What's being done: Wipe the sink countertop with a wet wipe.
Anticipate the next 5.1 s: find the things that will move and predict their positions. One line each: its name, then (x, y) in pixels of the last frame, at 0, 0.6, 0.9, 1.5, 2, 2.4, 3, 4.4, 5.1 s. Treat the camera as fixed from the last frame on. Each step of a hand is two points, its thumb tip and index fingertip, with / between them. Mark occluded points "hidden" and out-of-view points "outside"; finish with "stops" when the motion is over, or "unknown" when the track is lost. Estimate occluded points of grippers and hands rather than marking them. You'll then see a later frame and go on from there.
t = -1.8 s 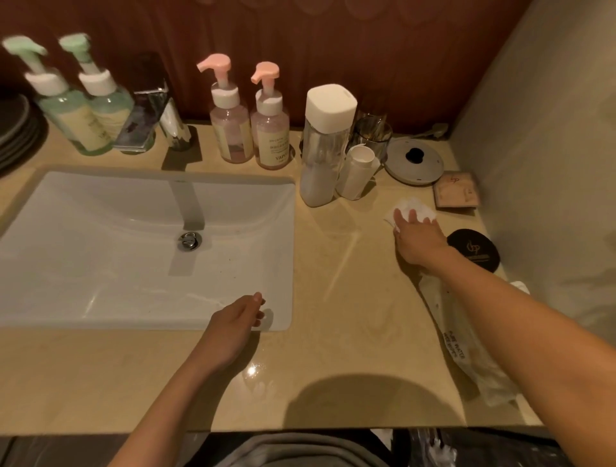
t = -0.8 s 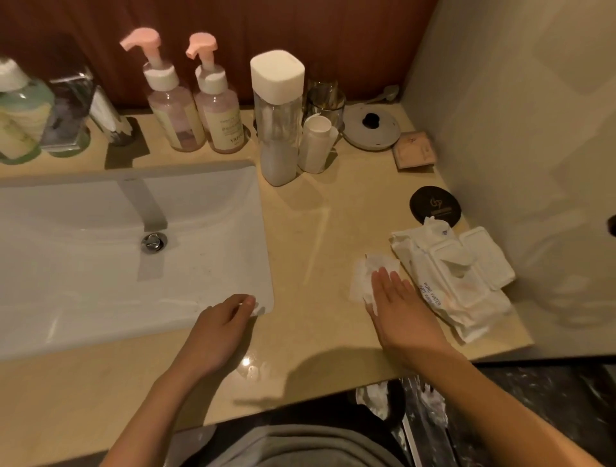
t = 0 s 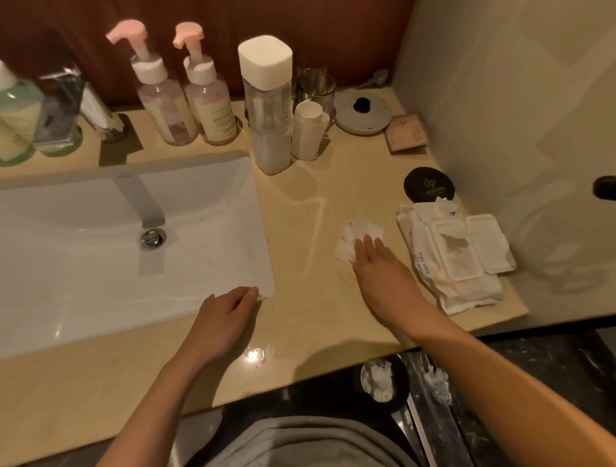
white wet wipe: (358, 244) (395, 311) (318, 309) (244, 391) (238, 340) (248, 344) (226, 372) (286, 329) (269, 332)
left hand: (252, 285)/(263, 289) (257, 290)/(236, 323) (242, 279)/(261, 299) (160, 317)/(196, 311) (213, 354)/(191, 335) (226, 360)/(211, 354) (186, 358)/(177, 360) (170, 368)/(176, 350) (170, 367)/(176, 350)
right hand: (369, 275)/(366, 246) (426, 344)/(412, 307) (330, 335)/(321, 310) (256, 390)/(235, 380) (244, 303)/(219, 328) (257, 307)/(237, 332) (245, 367)/(223, 335) (280, 322)/(273, 281) (296, 363)/(265, 343)

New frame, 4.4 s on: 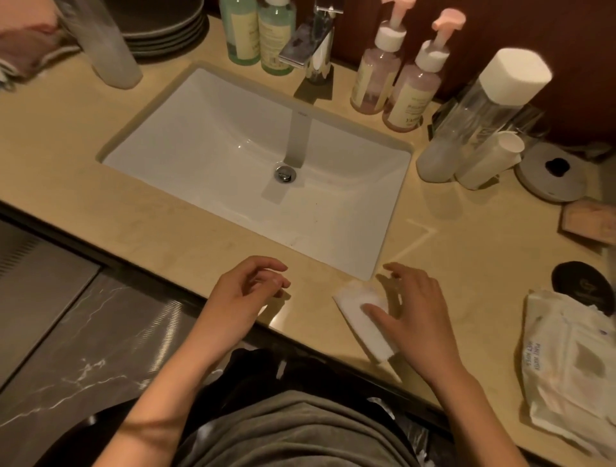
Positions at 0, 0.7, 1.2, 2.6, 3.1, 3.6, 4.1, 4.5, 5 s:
white wet wipe: (366, 316) (344, 308) (285, 302) (363, 349) (217, 266) (295, 277) (222, 214) (191, 248) (321, 329)
left hand: (276, 278)/(288, 269) (273, 278)/(285, 269) (241, 261)/(253, 252) (206, 265)/(218, 256) (164, 250)/(177, 240) (150, 225)/(163, 218) (122, 232)/(135, 223) (120, 239)/(135, 228) (194, 258)/(207, 252)
right hand: (365, 307)/(380, 270) (352, 350)/(335, 314) (301, 357)/(282, 314) (381, 384)/(354, 361) (227, 300)/(216, 282) (294, 309)/(286, 285) (213, 238)/(211, 216) (200, 288)/(190, 267) (341, 389)/(314, 343)

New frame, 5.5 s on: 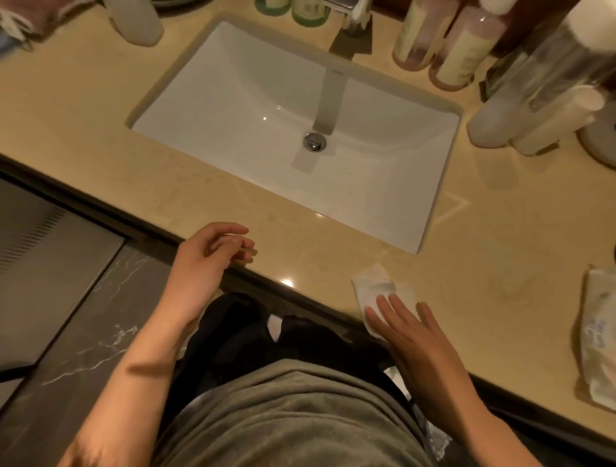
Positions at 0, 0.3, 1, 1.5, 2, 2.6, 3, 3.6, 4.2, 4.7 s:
white wet wipe: (382, 299) (352, 267) (356, 274) (255, 226) (221, 222) (136, 216) (232, 192) (208, 224) (115, 199) (182, 208)
left hand: (237, 237)/(250, 228) (194, 224)/(205, 213) (163, 148)/(175, 144) (99, 135)/(112, 131) (66, 142)/(80, 137) (26, 135)/(40, 127) (40, 147)/(50, 137) (31, 150)/(41, 140) outside/(6, 145) (38, 151)/(50, 142)
right hand: (388, 341)/(367, 303) (348, 284)/(341, 275) (361, 279)/(360, 266) (263, 226)/(261, 215) (229, 234)/(225, 216) (148, 226)/(145, 206) (236, 185)/(241, 185) (209, 216)/(204, 206) (130, 190)/(122, 184) (187, 204)/(185, 196)

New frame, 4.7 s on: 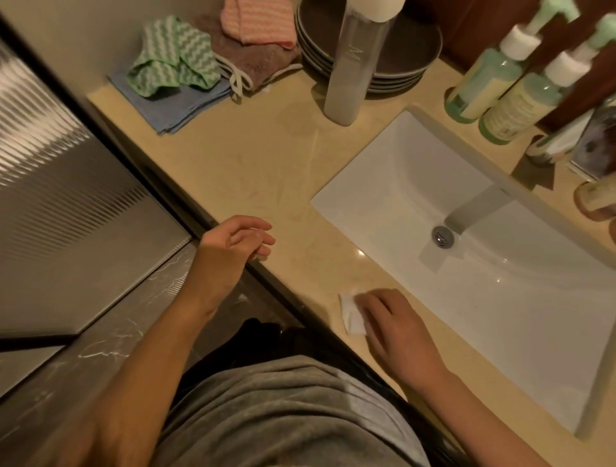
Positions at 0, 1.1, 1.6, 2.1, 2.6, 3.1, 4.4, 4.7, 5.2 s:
white wet wipe: (353, 313) (328, 303) (282, 238) (320, 275) (270, 246) (345, 312) (235, 199) (281, 212) (251, 152)
left hand: (258, 233)/(272, 229) (234, 251)/(244, 247) (174, 193)/(187, 192) (149, 110)/(133, 82) (210, 124)/(218, 99) (202, 124)/(213, 105) (196, 120)/(209, 103) stops
right hand: (363, 313)/(356, 298) (336, 303)/(329, 284) (287, 238)/(291, 234) (327, 280)/(332, 273) (276, 247)/(279, 238) (352, 309)/(357, 305) (242, 195)/(242, 190) (284, 211)/(284, 201) (259, 154)/(259, 144)

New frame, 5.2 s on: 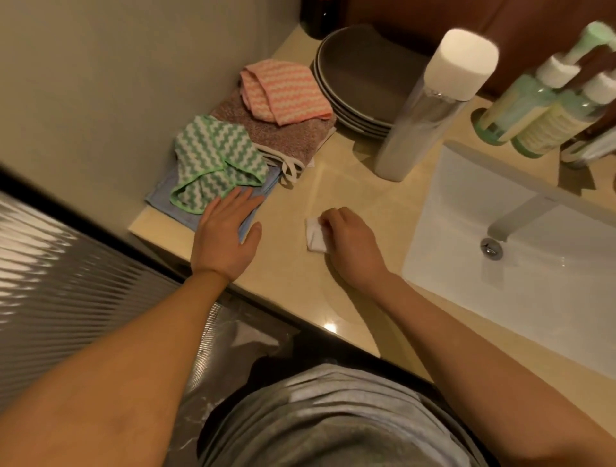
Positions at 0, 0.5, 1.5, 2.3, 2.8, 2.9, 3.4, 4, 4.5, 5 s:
white wet wipe: (318, 235) (375, 312) (345, 304) (263, 271) (310, 226) (329, 194) (273, 209) (343, 241) (304, 308) (380, 224)
right hand: (328, 235)/(324, 225) (381, 310)/(369, 295) (353, 300)/(343, 289) (279, 274)/(275, 264) (320, 232)/(321, 223) (339, 191)/(340, 186) (287, 212)/(285, 205) (355, 249)/(351, 240) (319, 318)/(306, 302) (388, 225)/(386, 222)

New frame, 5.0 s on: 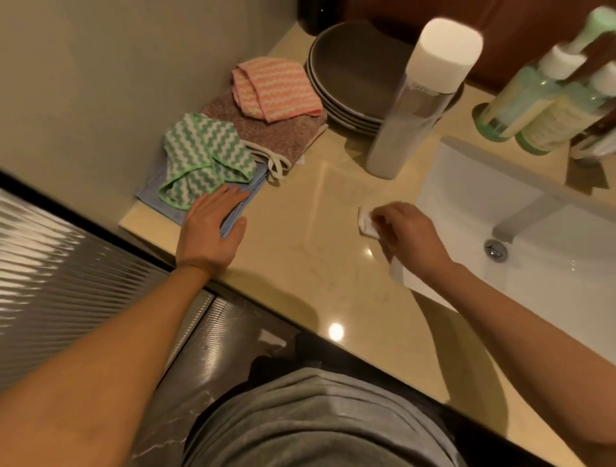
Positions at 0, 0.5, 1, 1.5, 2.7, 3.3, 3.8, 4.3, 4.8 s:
white wet wipe: (370, 222) (316, 271) (375, 202) (365, 246) (378, 263) (337, 224) (454, 332) (353, 294) (516, 412)
tall clear bottle with white cap: (420, 101) (420, 101) (423, 100) (372, 100) (350, 108) stops
left hand: (245, 215)/(245, 193) (314, 170)/(303, 156) (441, 127)/(405, 71) (390, 128)/(366, 71) (344, 174)/(322, 134) (279, 220)/(299, 225) (318, 254)/(327, 263) (312, 290)/(321, 297) (413, 309)/(428, 317)
right hand: (378, 223)/(377, 220) (324, 274)/(321, 270) (384, 202)/(380, 203) (375, 251)/(371, 248) (388, 261)/(385, 263) (349, 221)/(347, 222) (458, 339)/(458, 336) (362, 297)/(360, 293) (522, 418)/(519, 412)

